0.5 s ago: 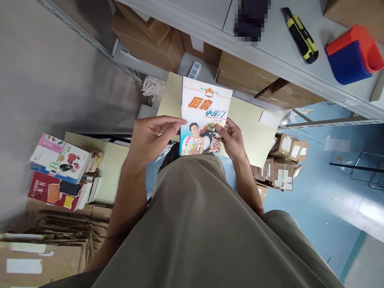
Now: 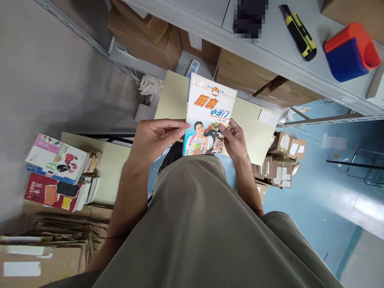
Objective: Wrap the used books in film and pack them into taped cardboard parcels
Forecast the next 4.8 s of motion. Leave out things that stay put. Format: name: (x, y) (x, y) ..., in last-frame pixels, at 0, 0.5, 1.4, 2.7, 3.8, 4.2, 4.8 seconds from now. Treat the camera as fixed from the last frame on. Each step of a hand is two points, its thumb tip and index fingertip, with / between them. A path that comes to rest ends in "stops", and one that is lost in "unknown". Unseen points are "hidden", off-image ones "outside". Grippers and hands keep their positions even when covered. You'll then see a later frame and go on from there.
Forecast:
white paperback with orange Chinese title: (208, 116) (205, 115) (193, 98) (183, 94) (182, 96) (192, 112) (202, 116)
left hand: (191, 129)/(188, 127) (185, 124)/(186, 121) (175, 107)/(176, 106) (163, 99)/(165, 100) (168, 105)/(161, 109) (177, 118)/(180, 119) (186, 125)/(190, 117)
right hand: (219, 125)/(216, 118) (216, 123)/(213, 117) (204, 106)/(203, 104) (194, 101)/(194, 100) (188, 101)/(189, 101) (195, 104)/(193, 105) (204, 109)/(202, 108)

